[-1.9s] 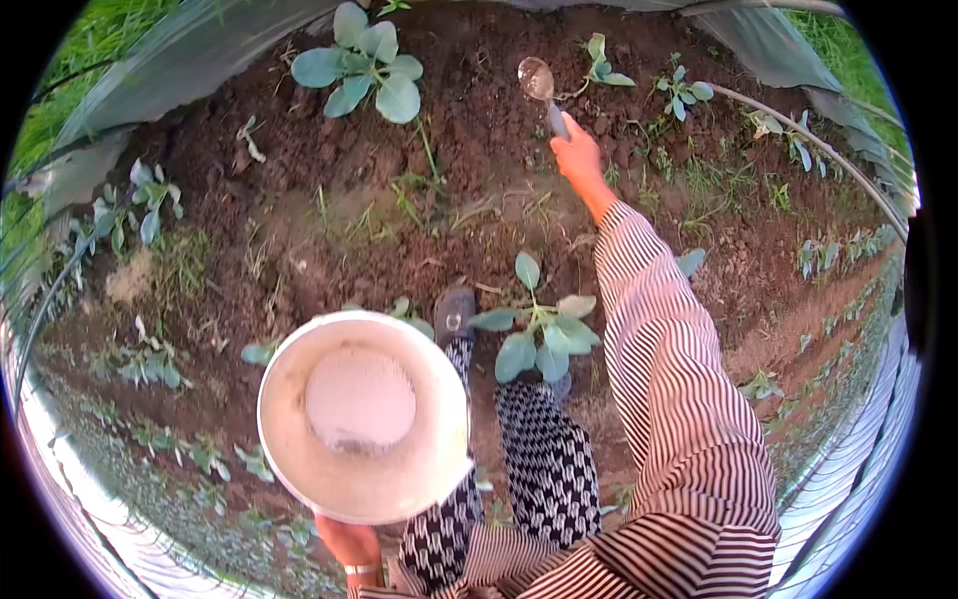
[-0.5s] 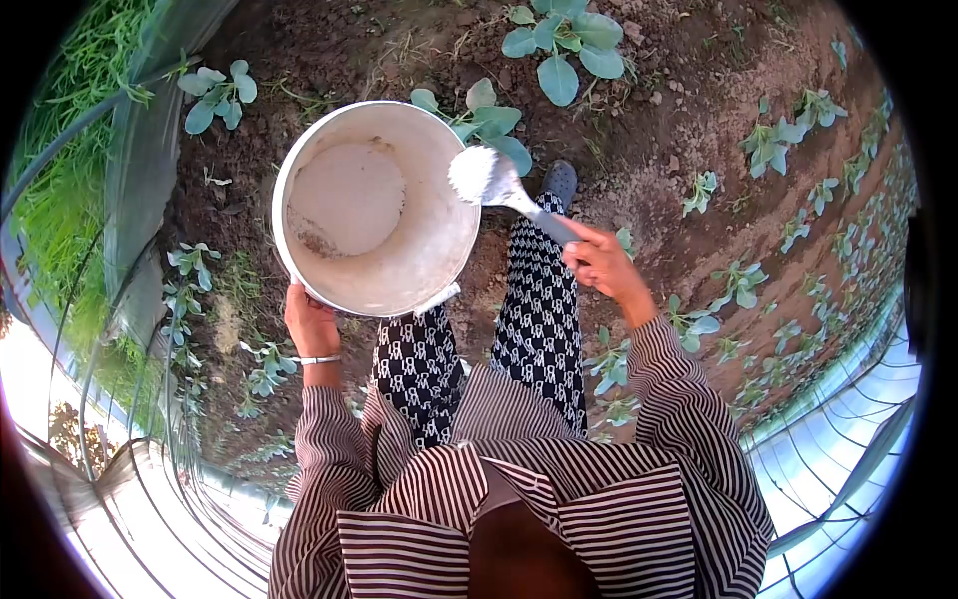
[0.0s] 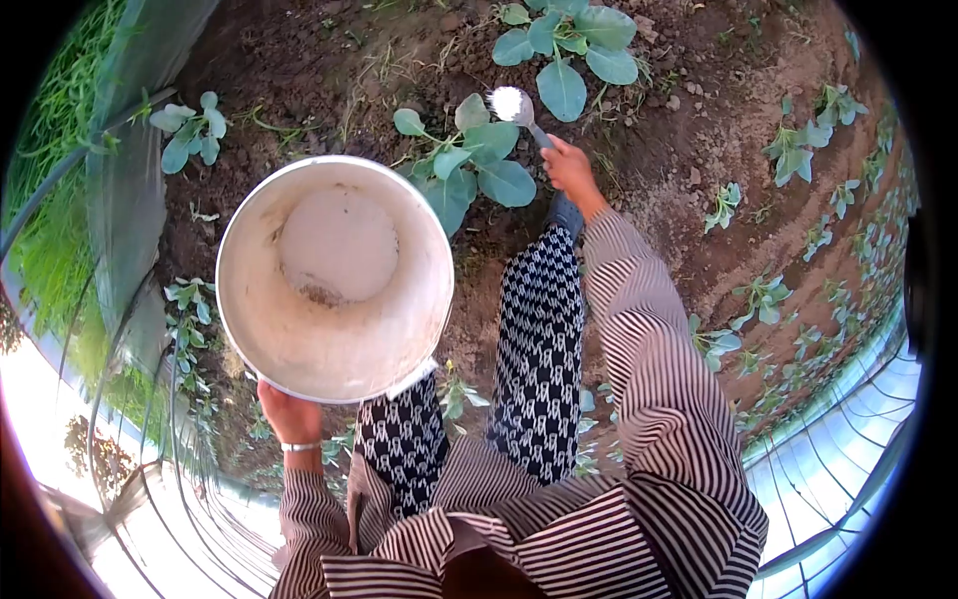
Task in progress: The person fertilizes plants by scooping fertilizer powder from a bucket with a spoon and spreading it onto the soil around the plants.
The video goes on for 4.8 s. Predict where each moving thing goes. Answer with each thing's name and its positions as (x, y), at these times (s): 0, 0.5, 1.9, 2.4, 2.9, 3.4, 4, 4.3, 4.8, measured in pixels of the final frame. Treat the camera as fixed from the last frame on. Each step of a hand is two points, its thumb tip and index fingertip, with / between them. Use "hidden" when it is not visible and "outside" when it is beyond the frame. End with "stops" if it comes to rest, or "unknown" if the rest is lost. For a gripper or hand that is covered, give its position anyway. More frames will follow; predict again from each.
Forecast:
white plastic bucket: (335, 279) (309, 296) (266, 291) (235, 198) (290, 50) (317, 39) (305, 60) (310, 63) (316, 75)
metal spoon with gray handle: (531, 127) hidden (354, 47) (298, 144) (368, 18) outside outside outside outside
left hand: (261, 377)/(275, 351) (262, 390)/(279, 364) (238, 381)/(252, 365) (223, 292)/(233, 293) (250, 135)/(265, 147) (266, 122)/(278, 126) (238, 152)/(257, 145) (253, 141)/(263, 152) (256, 146)/(261, 151)
right hand: (549, 155)/(551, 142) (536, 126)/(552, 126) (389, 97)/(393, 51) (318, 155)/(321, 141) (413, 27)/(412, 10) outside outside outside outside

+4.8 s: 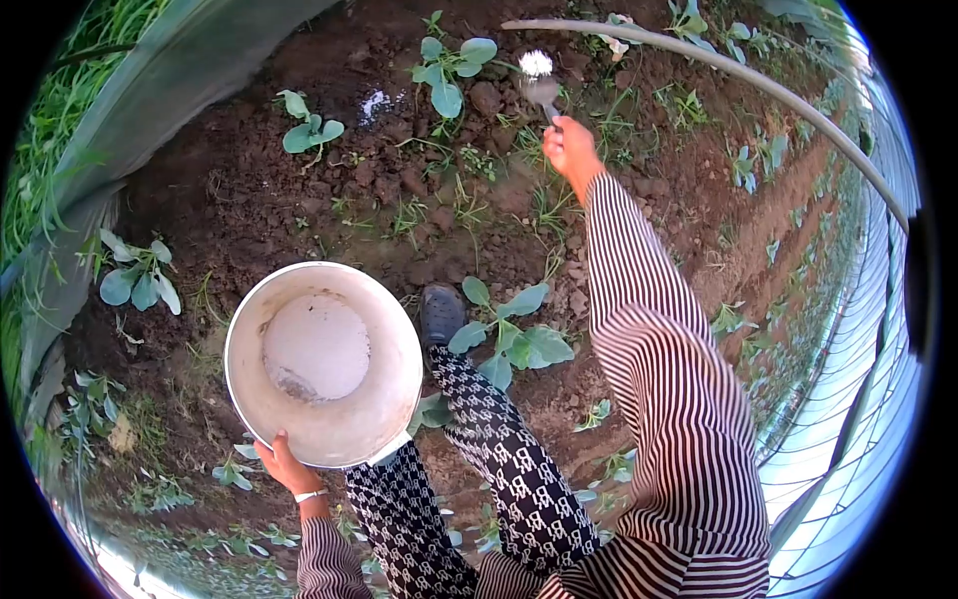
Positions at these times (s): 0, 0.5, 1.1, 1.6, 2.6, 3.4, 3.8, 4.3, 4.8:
white plastic bucket: (323, 364) (324, 368) (326, 369) (327, 365) (331, 369) (325, 373) (334, 365) (341, 366) (325, 391)
metal spoon with gray handle: (548, 106) (548, 105) (547, 104) (610, 111) hidden (375, 157) (475, 15) outside (666, 444)
left hand: (276, 435)/(269, 424) (279, 438)/(263, 424) (277, 437)/(266, 423) (279, 436)/(262, 423) (289, 441)/(277, 431) (288, 446)/(278, 438) (294, 436)/(286, 432) (307, 433)/(297, 433) (283, 441)/(279, 432)
right hand: (555, 124)/(555, 128) (522, 137)/(521, 141) (556, 104)/(562, 105) (593, 111)/(591, 117) (400, 156)/(403, 157) (396, 175)/(400, 178) (529, 90)/(513, 40) (610, 45)/(596, 11) (656, 477)/(659, 454)

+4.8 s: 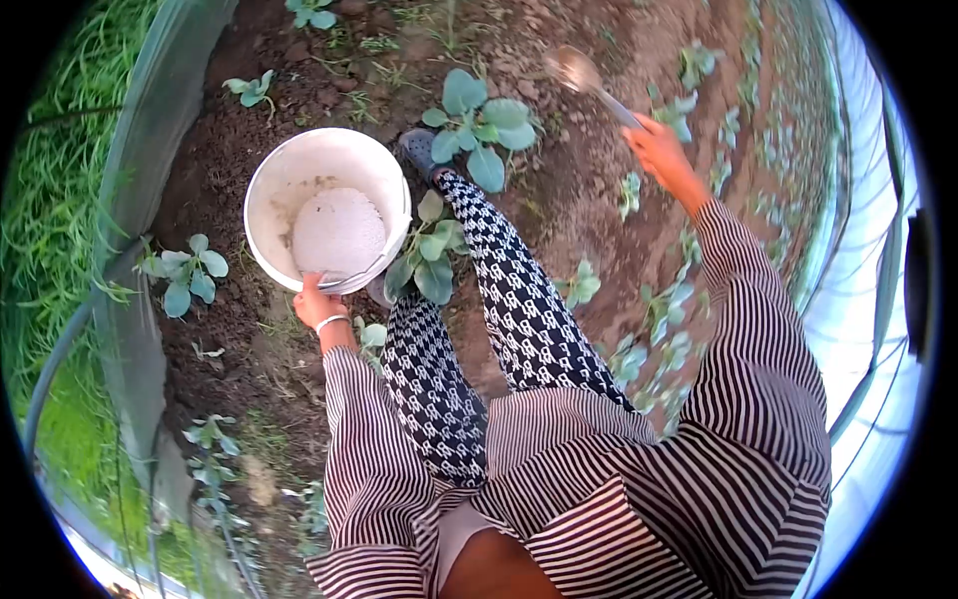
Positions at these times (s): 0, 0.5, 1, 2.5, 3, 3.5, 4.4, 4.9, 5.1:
white plastic bucket: (328, 211) (334, 231) (574, 139) outside outside outside outside outside outside
metal spoon with gray handle: (602, 94) (665, 275) (679, 252) (713, 124) (725, 60) outside outside outside outside
left hand: (315, 269)/(312, 270) (317, 302)/(312, 302) (607, 167)/(573, 160) outside outside outside outside outside outside
right hand: (618, 126)/(612, 113) (663, 282)/(663, 286) (683, 264)/(682, 268) (716, 130)/(719, 137) (734, 69)/(732, 72) outside outside outside outside

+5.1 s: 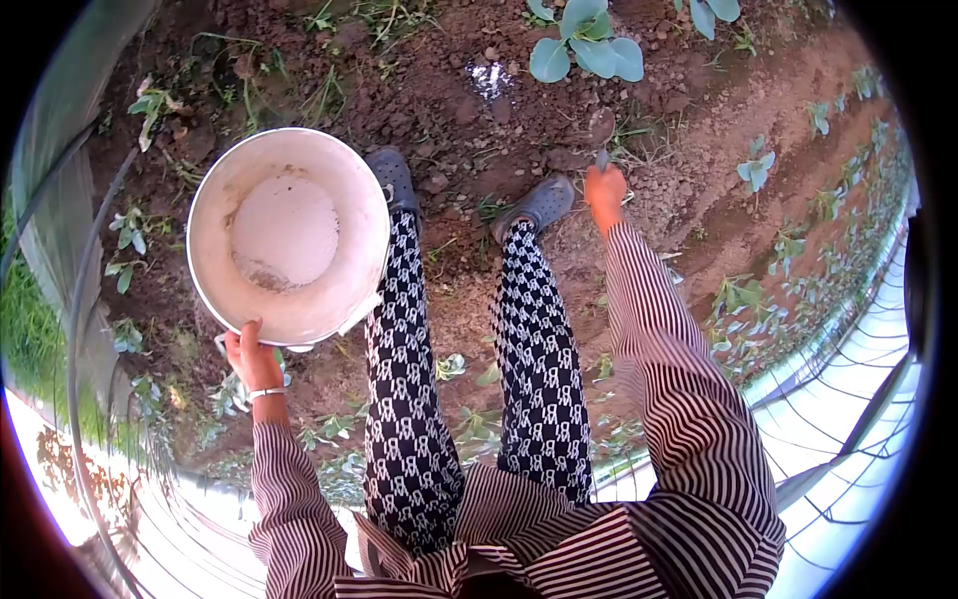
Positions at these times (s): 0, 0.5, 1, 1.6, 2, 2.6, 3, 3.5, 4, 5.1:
white plastic bucket: (289, 237) (286, 239) (256, 253) (230, 269) (233, 271) (237, 271) (231, 273) (233, 270) (235, 271) (231, 284)
metal spoon with gray handle: (602, 150) (525, 118) (304, 215) (283, 221) (196, 87) (190, 41) (189, 22) (161, 17) (175, 32) (140, 144)
left hand: (249, 322)/(244, 316) (249, 316)/(242, 311) (257, 313)/(245, 318) (248, 320)/(236, 327) (241, 329)/(231, 333) (248, 339)/(235, 339) (247, 337)/(233, 339) (246, 336)/(232, 336) (250, 340)/(237, 341) (261, 342)/(247, 343)
right hand: (583, 165)/(587, 169) (505, 134)/(523, 135) (330, 235)/(325, 212) (310, 236)/(311, 211) (211, 99)/(228, 77) (244, 48)/(250, 46) (194, 52)/(207, 16) (175, 37)/(172, 9) (204, 25)/(183, 20) (152, 149)/(140, 134)

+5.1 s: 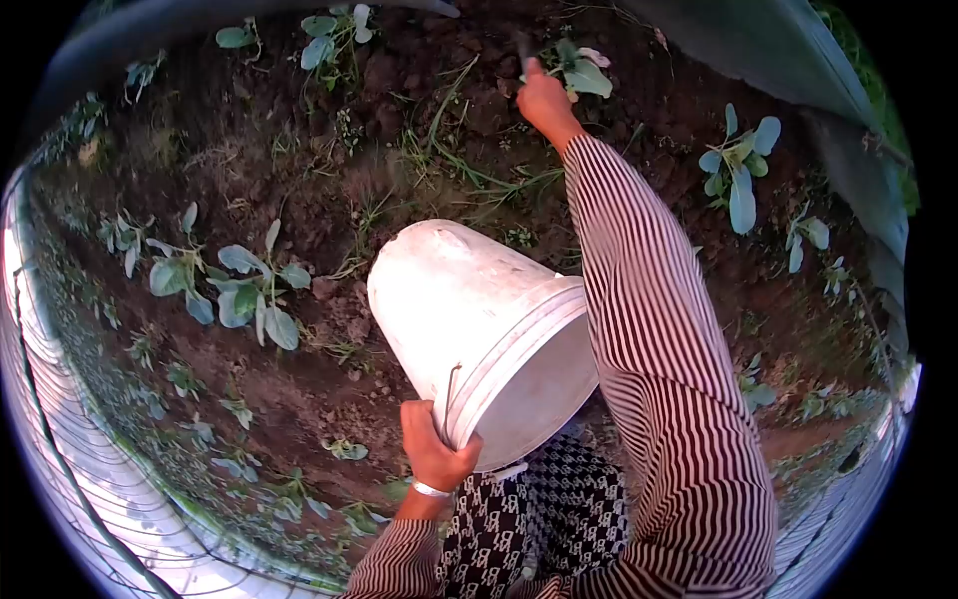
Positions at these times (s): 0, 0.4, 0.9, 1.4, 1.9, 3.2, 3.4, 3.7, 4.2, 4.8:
white plastic bucket: (484, 341) (528, 368) (596, 430) (672, 538) (724, 532) (696, 349) (708, 338) (719, 342) stops
metal spoon with gray handle: (525, 54) (668, 163) (646, 504) (658, 539) (699, 460) (750, 387) (766, 362) (730, 375) (743, 369) (765, 336)
left hand: (467, 430)/(439, 411) (468, 422)/(445, 406) (539, 479)/(523, 482) (668, 579)/(660, 576) (720, 549)/(717, 547) (688, 397)/(673, 382) (703, 380)/(687, 368) (717, 374)/(703, 366) stops
right hand: (523, 79)/(536, 51) (659, 243)/(673, 205) (633, 534)/(628, 523) (646, 557)/(637, 547) (691, 474)/(685, 469) (741, 408)/(747, 398) (751, 385)/(758, 375) (721, 395)/(730, 384) (728, 394)/(741, 380) (748, 370)/(759, 353)

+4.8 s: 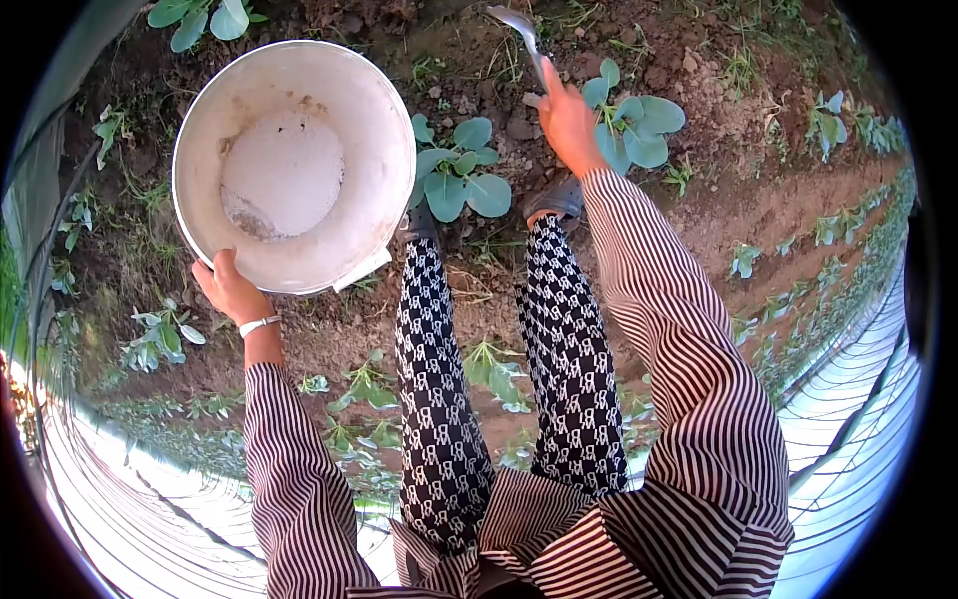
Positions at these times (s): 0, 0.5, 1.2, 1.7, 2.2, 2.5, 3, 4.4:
white plastic bucket: (293, 166) (281, 171) (243, 194) stops
metal spoon with gray handle: (531, 43) (544, 49) (302, 146) (329, 89) outside hidden outside outside
left hand: (226, 251)/(221, 249) (240, 250)/(225, 258) (235, 250)/(217, 259) (223, 263)/(209, 265) (214, 283)/(203, 283) (208, 286)/(199, 285) (201, 281)/(195, 280) (197, 284)/(193, 278)
right hand: (546, 108)/(547, 71) (565, 115)/(566, 76) (322, 154)/(329, 156) (393, 79)/(386, 87) outside outside outside (375, 11)/outside

